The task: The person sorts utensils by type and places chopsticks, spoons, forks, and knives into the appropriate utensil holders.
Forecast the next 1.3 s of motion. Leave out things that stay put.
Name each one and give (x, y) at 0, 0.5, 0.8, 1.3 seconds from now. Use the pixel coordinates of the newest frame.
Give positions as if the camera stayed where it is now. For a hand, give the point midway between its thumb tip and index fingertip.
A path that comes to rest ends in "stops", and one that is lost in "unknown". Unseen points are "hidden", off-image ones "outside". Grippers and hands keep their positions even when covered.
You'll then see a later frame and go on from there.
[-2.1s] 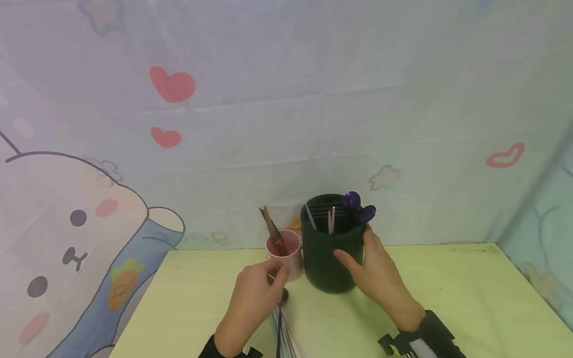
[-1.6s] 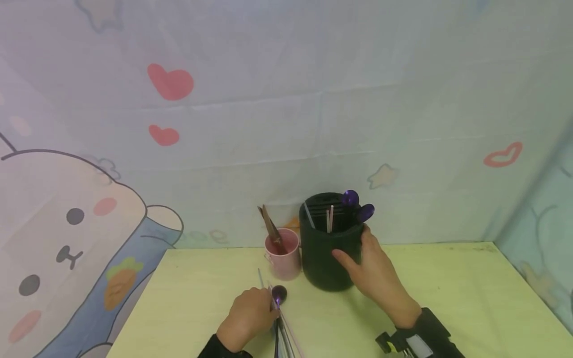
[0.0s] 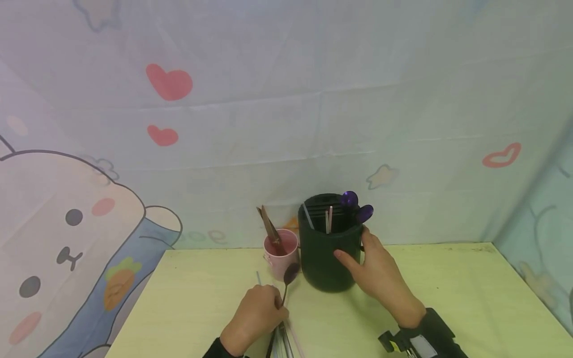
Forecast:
purple metal spoon: (282, 303) (287, 288) (293, 272) (296, 243)
left hand: (285, 302) (294, 287) (299, 274) (313, 252)

